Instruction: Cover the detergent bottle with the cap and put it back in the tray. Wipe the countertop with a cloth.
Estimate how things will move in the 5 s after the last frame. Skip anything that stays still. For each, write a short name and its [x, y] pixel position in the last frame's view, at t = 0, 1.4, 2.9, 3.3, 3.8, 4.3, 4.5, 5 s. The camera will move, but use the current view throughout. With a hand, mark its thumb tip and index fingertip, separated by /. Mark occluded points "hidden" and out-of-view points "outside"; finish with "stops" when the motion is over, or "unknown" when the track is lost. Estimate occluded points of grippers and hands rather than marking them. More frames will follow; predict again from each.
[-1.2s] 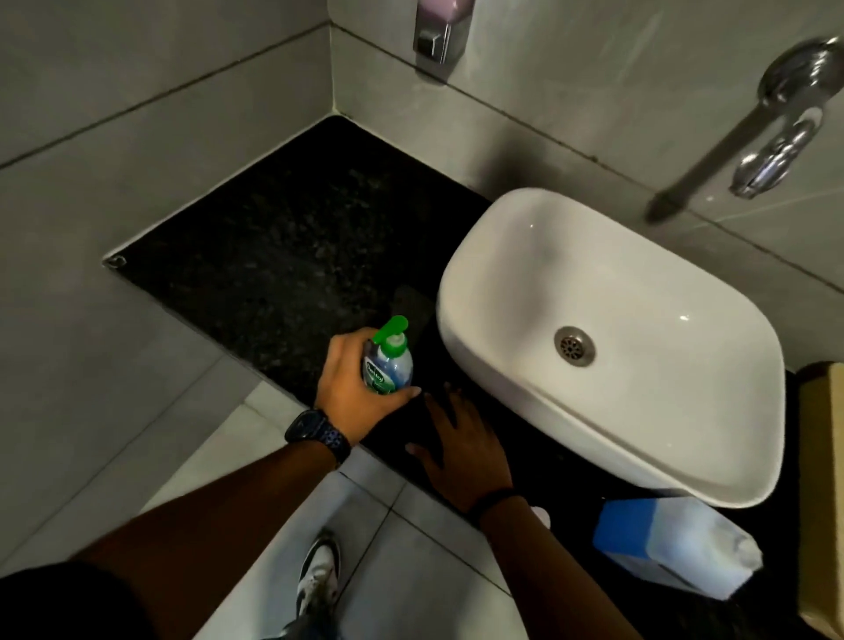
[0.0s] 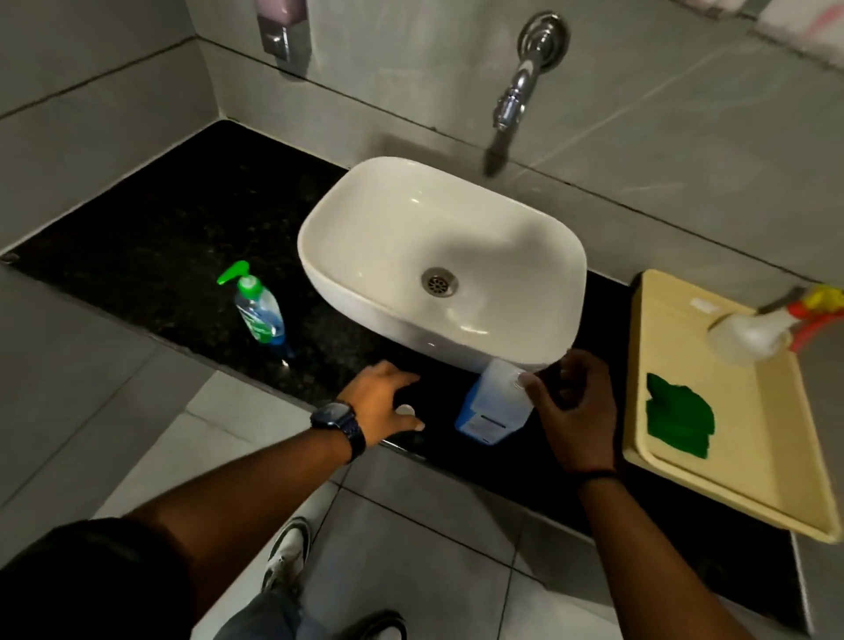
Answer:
blue detergent bottle: [497, 402] [556, 303] [581, 256] [654, 219] [717, 310] [697, 295] stops
white bottle cap: [405, 413] [618, 200] [652, 145] [749, 146] [779, 272] [738, 267] stops
green cloth: [679, 416] [679, 416] [679, 416] [679, 416] [679, 416] [679, 416] [679, 416] [656, 405]
left hand: [422, 423]/[416, 374] [623, 233]/[647, 161] [636, 208]/[627, 78] [629, 274]/[622, 209] [670, 328]/[665, 287] [664, 344]/[658, 297] [663, 344]/[660, 297] [653, 365]/[651, 342]
right hand: [523, 378]/[560, 354] [536, 314]/[599, 253] [569, 270]/[624, 200] [639, 220]/[695, 170] [717, 298]/[758, 295] [686, 289]/[727, 284] [691, 283]/[732, 285] [652, 400]/[659, 383]

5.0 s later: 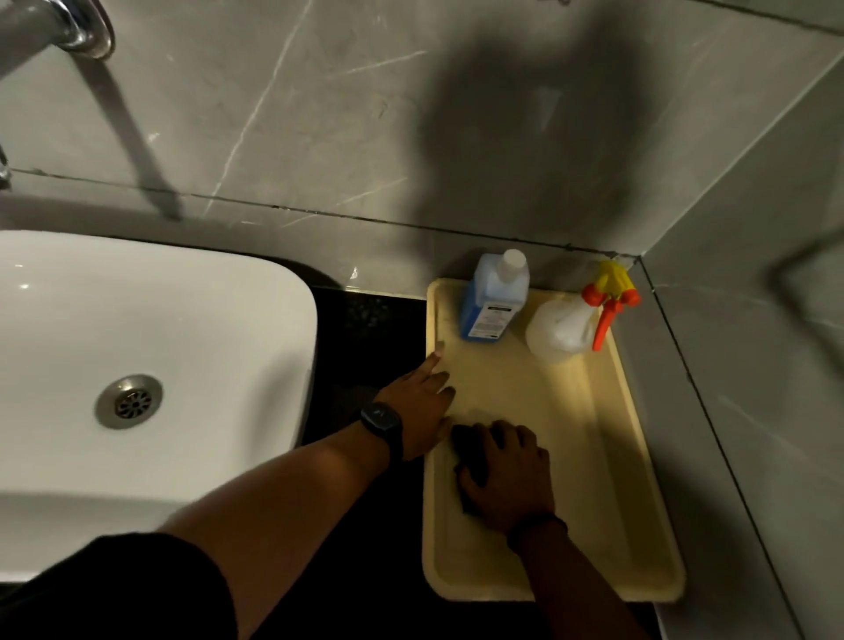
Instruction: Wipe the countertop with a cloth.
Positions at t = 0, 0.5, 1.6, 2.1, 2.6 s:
green cloth: [472, 462] [385, 535] outside outside [281, 619]
left hand: [452, 417]/[451, 379] [260, 625]/[275, 586] outside outside outside/[164, 602]
right hand: [460, 464]/[472, 429] [366, 557]/[395, 507] outside outside/[43, 609] [255, 635]/[291, 581]

